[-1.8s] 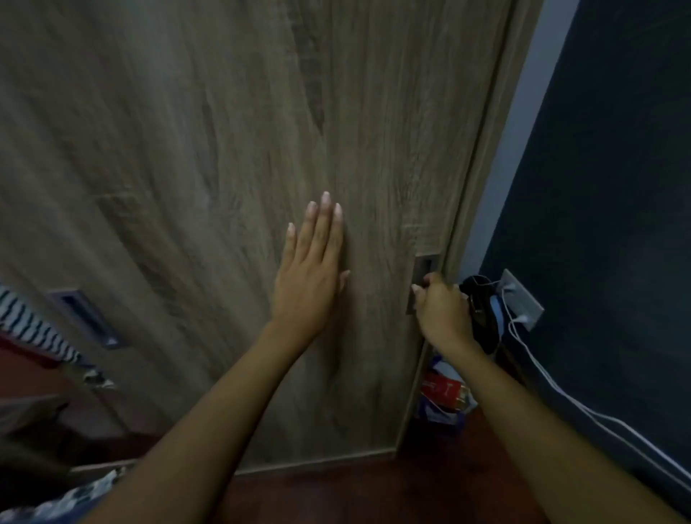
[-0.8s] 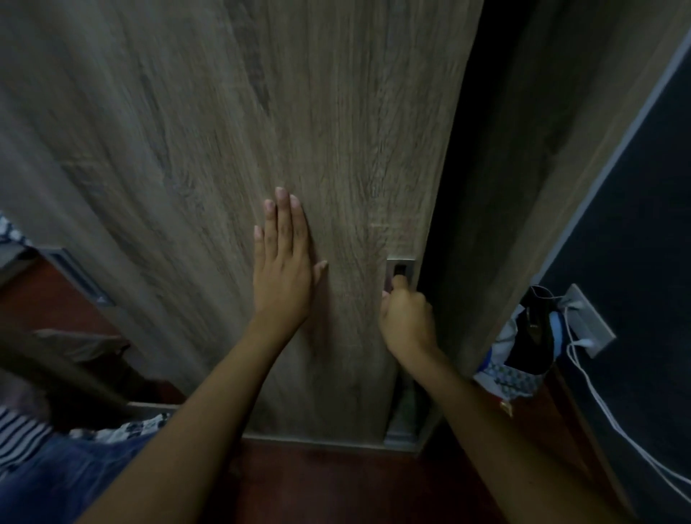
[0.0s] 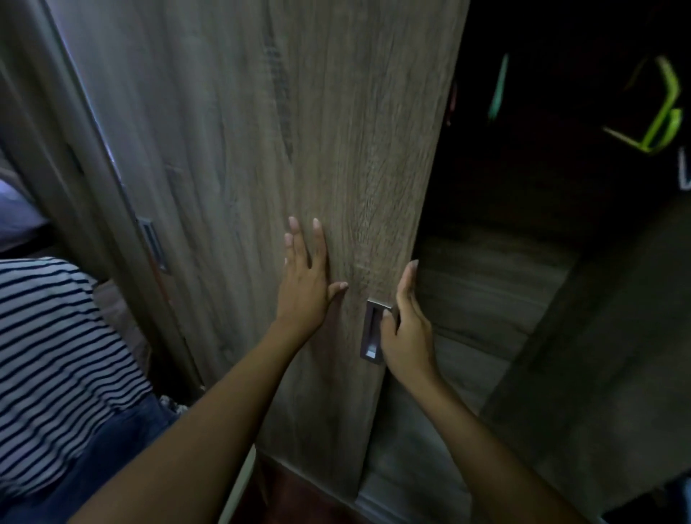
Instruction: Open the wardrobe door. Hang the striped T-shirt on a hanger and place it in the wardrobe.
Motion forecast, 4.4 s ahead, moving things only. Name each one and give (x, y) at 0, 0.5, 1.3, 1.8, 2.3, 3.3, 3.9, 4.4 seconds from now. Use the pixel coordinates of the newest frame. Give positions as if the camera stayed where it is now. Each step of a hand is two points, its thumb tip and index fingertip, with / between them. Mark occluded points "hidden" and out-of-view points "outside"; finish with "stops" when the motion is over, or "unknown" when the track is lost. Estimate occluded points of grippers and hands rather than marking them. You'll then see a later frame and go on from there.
wooden sliding wardrobe door: (259, 216) (201, 200) (165, 194) outside stops
striped T-shirt: (59, 367) (59, 367) (59, 367) (59, 367) (59, 367) outside outside outside
left hand: (351, 283)/(310, 222) (297, 265)/(261, 204) (262, 250)/(223, 194) (193, 240)/(186, 216) outside outside outside outside
right hand: (386, 309)/(416, 260) (314, 286)/(328, 233) (277, 278)/(284, 223) (241, 308)/(253, 271) (63, 289)/(53, 288) (4, 280)/(14, 277) (5, 259)/(8, 262) outside

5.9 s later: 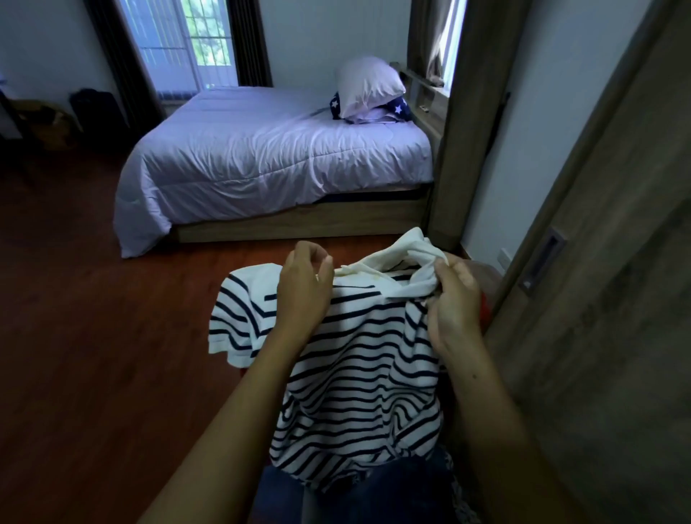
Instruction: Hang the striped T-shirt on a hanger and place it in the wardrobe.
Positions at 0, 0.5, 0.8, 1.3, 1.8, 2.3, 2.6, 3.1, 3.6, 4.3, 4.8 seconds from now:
striped T-shirt: (356, 362) (363, 366) (367, 372) (358, 377) (362, 396) outside hidden hidden hidden hidden hidden
left hand: (328, 256)/(324, 257) (371, 274)/(330, 260) (362, 268)/(348, 269) (344, 285)/(321, 248) (318, 247)/(288, 228) (428, 318)/(434, 290) outside unknown
right hand: (437, 263)/(426, 253) (458, 305)/(471, 299) (441, 313)/(460, 280) (433, 258)/(433, 259) (536, 213)/(516, 198) outside outside unknown

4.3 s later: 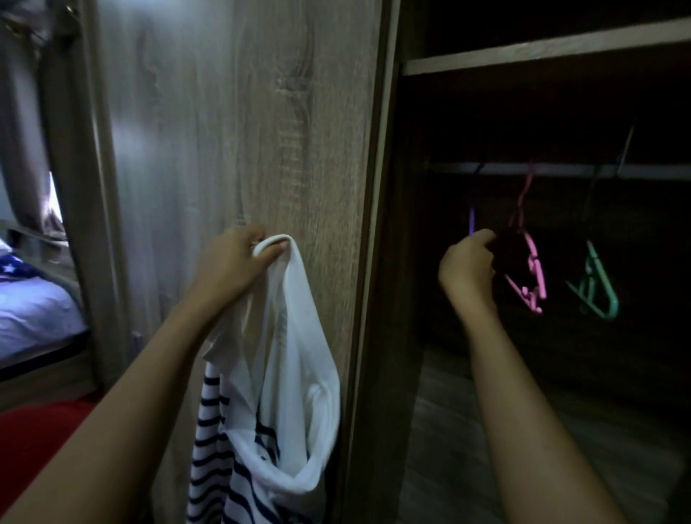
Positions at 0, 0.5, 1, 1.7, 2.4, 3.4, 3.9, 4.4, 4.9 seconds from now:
striped T-shirt: (265, 416) (192, 471) outside outside outside outside outside outside outside
purple hanger: (472, 221) (400, 270) (148, 404) outside (69, 509) outside outside outside outside
left hand: (283, 241)/(264, 258) (195, 236)/(178, 252) (44, 356)/(29, 377) (0, 502)/outside (34, 437)/(49, 420) outside outside outside outside
right hand: (461, 244)/(478, 232) (376, 336)/(360, 340) (215, 503)/(211, 481) outside outside/(170, 512) (134, 517)/(149, 506) (112, 497)/(113, 496) (148, 417)/(145, 410) (100, 404)/(106, 391)

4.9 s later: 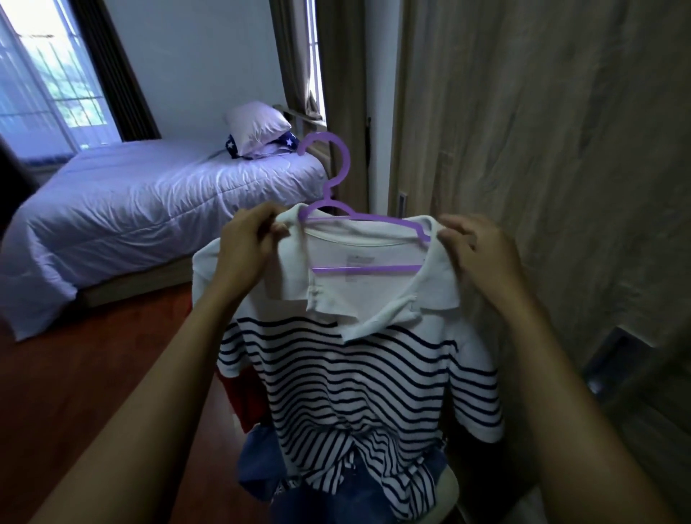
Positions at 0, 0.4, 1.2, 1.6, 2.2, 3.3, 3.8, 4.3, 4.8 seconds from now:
striped T-shirt: (351, 362) (354, 360) (359, 359) (355, 341) (411, 339) outside outside outside outside
purple hanger: (340, 236) (342, 231) (349, 222) (342, 191) (399, 177) outside outside outside outside
left hand: (282, 222)/(287, 218) (289, 227)/(295, 222) (273, 228)/(264, 232) (261, 192)/(264, 196) (302, 186)/(295, 185) (556, 263)/(559, 272) outside outside outside
right hand: (441, 229)/(438, 221) (421, 214)/(414, 219) (422, 199)/(413, 210) (439, 176)/(429, 180) (494, 167)/(487, 166) outside unknown

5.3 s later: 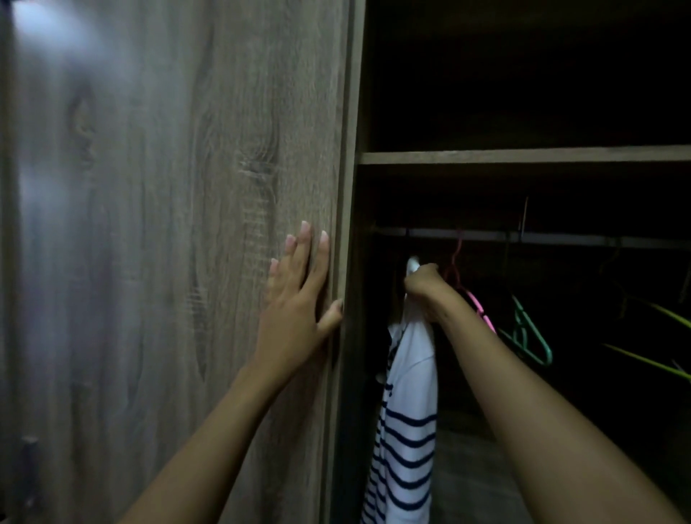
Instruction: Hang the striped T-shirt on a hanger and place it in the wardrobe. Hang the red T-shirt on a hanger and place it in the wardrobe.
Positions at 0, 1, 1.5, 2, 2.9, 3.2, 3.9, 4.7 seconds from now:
striped T-shirt: (407, 411) (403, 357) stops
left hand: (341, 303)/(321, 237) (191, 355)/(214, 346) outside unknown
right hand: (407, 282)/(432, 271) (300, 366)/(289, 355) outside outside outside outside outside outside

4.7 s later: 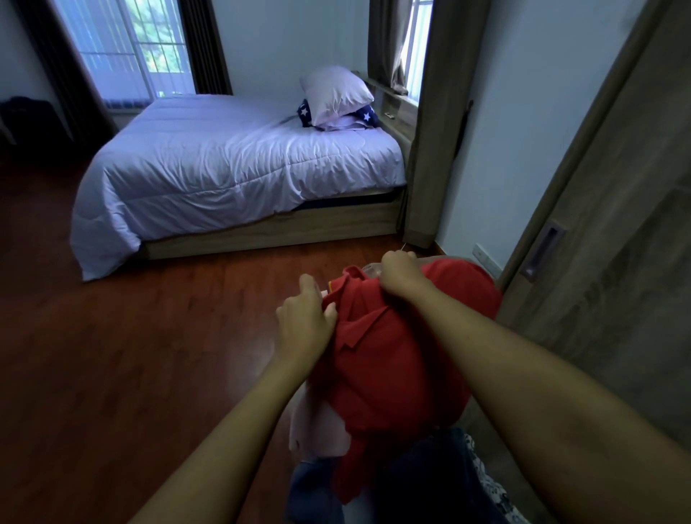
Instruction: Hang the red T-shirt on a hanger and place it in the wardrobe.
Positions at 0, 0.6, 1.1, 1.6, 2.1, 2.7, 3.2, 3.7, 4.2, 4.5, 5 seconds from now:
red T-shirt: (389, 362) (408, 336) (440, 368) (527, 397) (574, 477) outside hidden hidden outside outside outside
left hand: (333, 302)/(317, 294) (319, 247)/(312, 243) (444, 155)/(470, 153) (436, 220)/(474, 209) (532, 330)/(573, 339) unknown
right hand: (385, 266)/(387, 266) (513, 227)/(505, 225) (535, 301)/(551, 319) outside outside unknown

